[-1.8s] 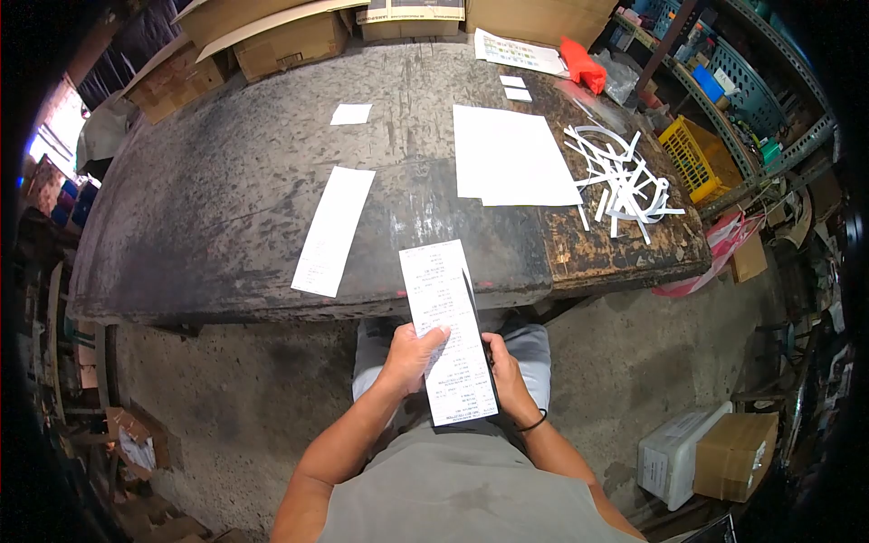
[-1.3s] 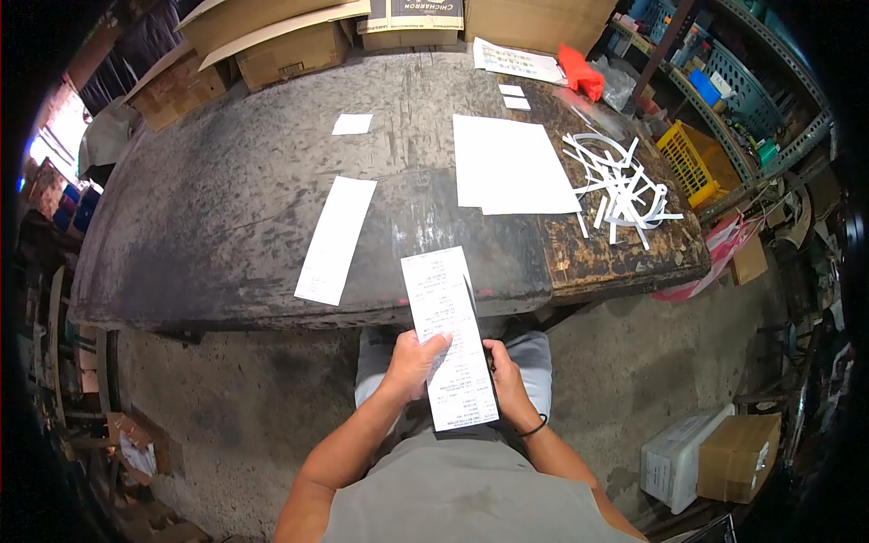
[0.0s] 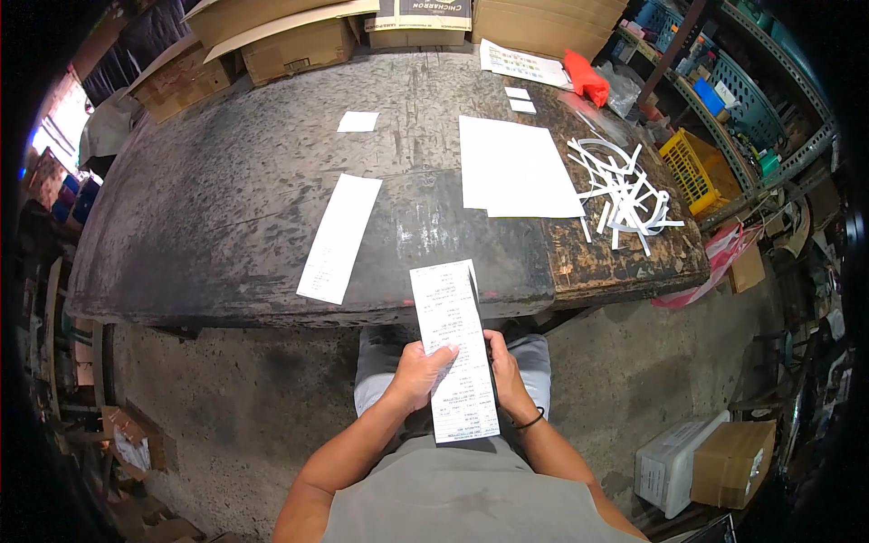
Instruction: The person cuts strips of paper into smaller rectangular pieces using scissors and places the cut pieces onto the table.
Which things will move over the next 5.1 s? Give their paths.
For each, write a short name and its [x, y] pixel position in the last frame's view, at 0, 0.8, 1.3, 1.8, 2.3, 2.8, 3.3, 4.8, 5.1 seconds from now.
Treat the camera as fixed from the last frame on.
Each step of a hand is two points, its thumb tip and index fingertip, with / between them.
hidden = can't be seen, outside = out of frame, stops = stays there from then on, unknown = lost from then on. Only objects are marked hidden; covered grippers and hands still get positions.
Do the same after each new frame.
black scissors: [486, 342] [483, 334] [475, 326] [471, 321] [469, 324] [469, 313] [475, 309] [590, 366] [596, 365]
wide printed paper strip: [455, 350] [453, 350] [446, 342] [444, 338] [439, 334] [415, 255] [414, 247] stops
thin white paper offcut: hidden [469, 274] [460, 271] [457, 266] [458, 274] [434, 379] hidden [648, 198] hidden
left hand: [455, 348]/[461, 343] [453, 346]/[458, 341] [444, 337]/[451, 332] [440, 330]/[447, 325] [435, 326]/[440, 321] [391, 241]/[377, 229] [470, 334]/[467, 327] [626, 204]/[622, 197] [631, 277]/[627, 256]
right hand: [472, 360]/[482, 332] [469, 349]/[479, 323] [465, 341]/[472, 315] [460, 336]/[468, 310] [457, 331]/[467, 309] [455, 325]/[463, 313] [469, 321]/[465, 313] [581, 376]/[580, 368] [587, 373]/[583, 362]

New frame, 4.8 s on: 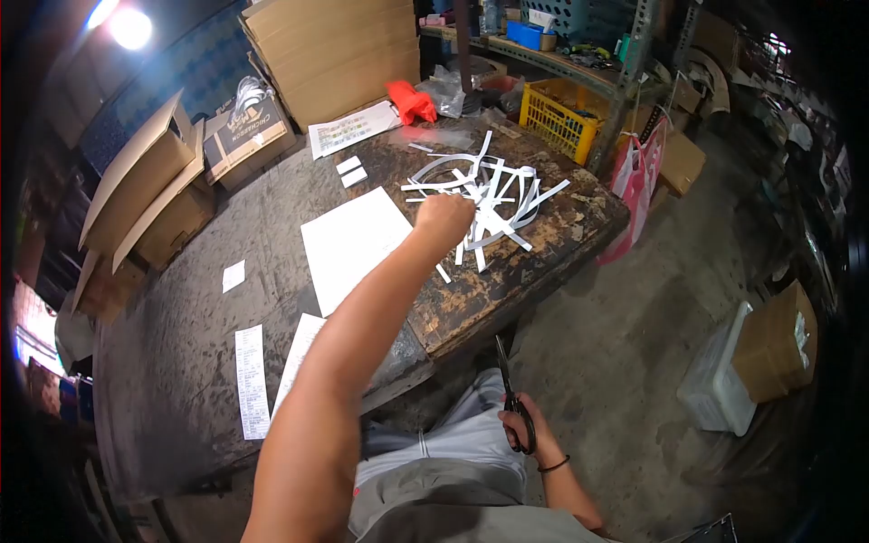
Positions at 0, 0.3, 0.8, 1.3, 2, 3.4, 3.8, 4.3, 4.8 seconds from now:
black scissors: [511, 398] [516, 394] [443, 407] [428, 445] [397, 454] [383, 451] stops
wide printed paper strip: [299, 356] [299, 356] [304, 377] [360, 376] [370, 369] stops
left hand: [461, 224]/[456, 218] [485, 306]/[473, 284] [290, 431]/[309, 436] [327, 425]/[339, 434] [335, 419]/[343, 412] stops
right hand: [502, 414]/[503, 403] [505, 408]/[505, 396] [436, 426]/[436, 409] [421, 463]/[422, 443] [391, 471]/[398, 450] [374, 468]/[385, 446] stops

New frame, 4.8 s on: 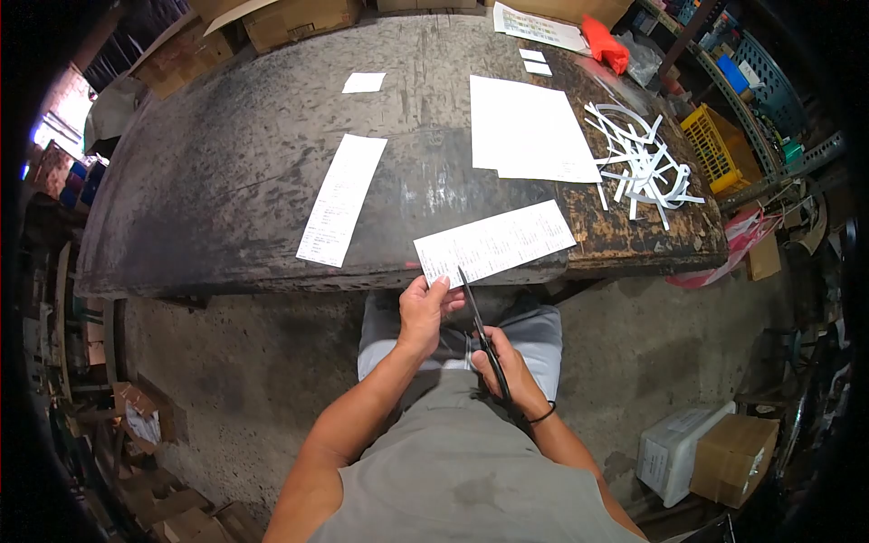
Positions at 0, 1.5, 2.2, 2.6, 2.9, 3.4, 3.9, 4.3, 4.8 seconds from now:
wide printed paper strip: [494, 244] hidden [506, 261] [505, 259] [506, 260] [508, 263] stops

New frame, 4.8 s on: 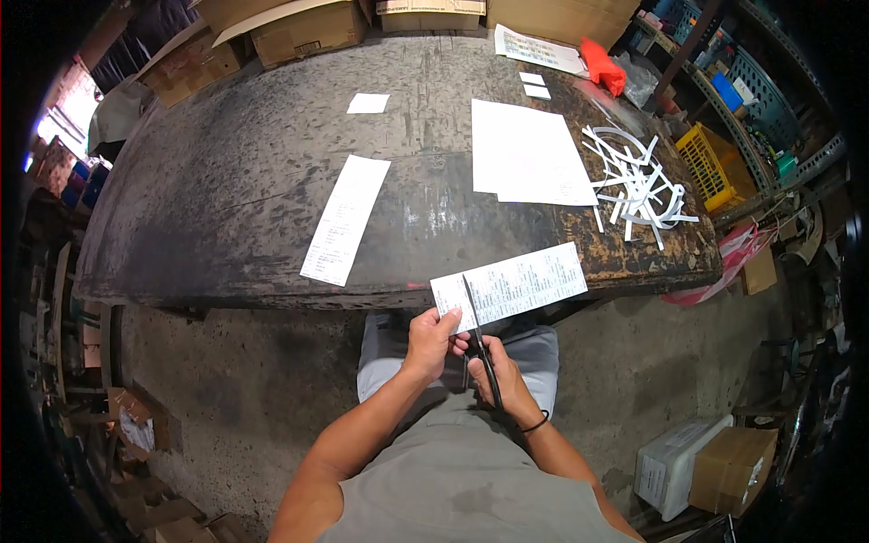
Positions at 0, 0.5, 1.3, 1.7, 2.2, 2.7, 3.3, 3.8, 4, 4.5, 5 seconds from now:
black scissors: [482, 348] [481, 342] [480, 328] [482, 332] [479, 336] [534, 322] [558, 350] [520, 335] [521, 334] [508, 361] [502, 364]
wide printed paper strip: [509, 286] [511, 285] [528, 273] [528, 273] [528, 273] [515, 252] [520, 260] [499, 272] stops
small printed paper rectangle: hidden [452, 300] [367, 204] [324, 151] [334, 146] stops
left hand: [457, 308]/[463, 318] [456, 305]/[461, 315] [359, 216]/[358, 223] [315, 159]/[308, 158] [318, 150]/[314, 135] [472, 232]/[464, 198] [477, 251]/[471, 222] [426, 281]/[410, 265] [441, 308]/[444, 315] [461, 297]/[465, 296] [463, 298]/[467, 295]
right hand: [468, 361]/[480, 344] [467, 354]/[478, 338] [474, 341]/[473, 328] [477, 352]/[475, 337] [477, 357]/[474, 338] [545, 350]/[522, 325] [564, 382]/[544, 354] [523, 348]/[510, 338] [521, 348]/[511, 336] [503, 384]/[502, 364] [496, 386]/[497, 366]

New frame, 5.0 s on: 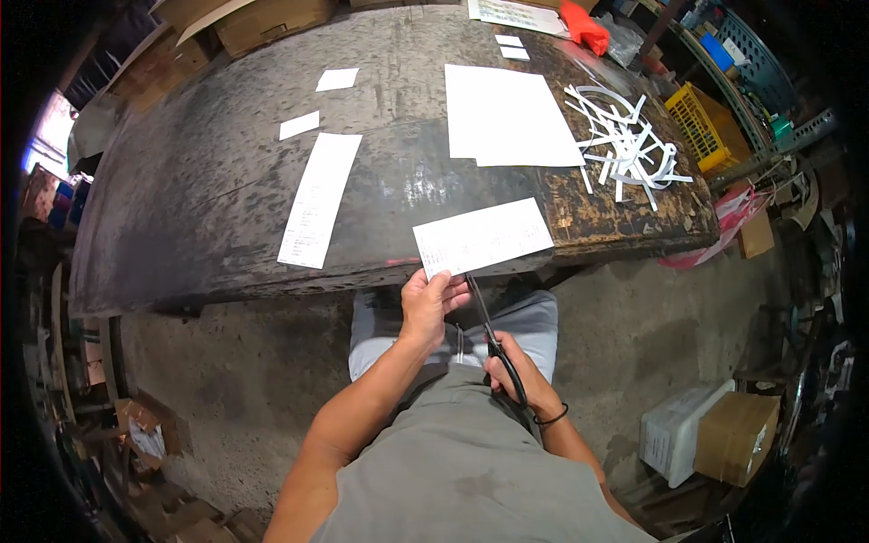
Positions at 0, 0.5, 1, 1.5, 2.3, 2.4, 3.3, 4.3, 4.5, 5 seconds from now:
wide printed paper strip: [483, 238] [489, 243] [490, 243] [490, 243] [489, 243] [489, 243] [489, 240] [495, 258] stops
right hand: [486, 361]/[487, 340] [477, 346]/[479, 324] stops

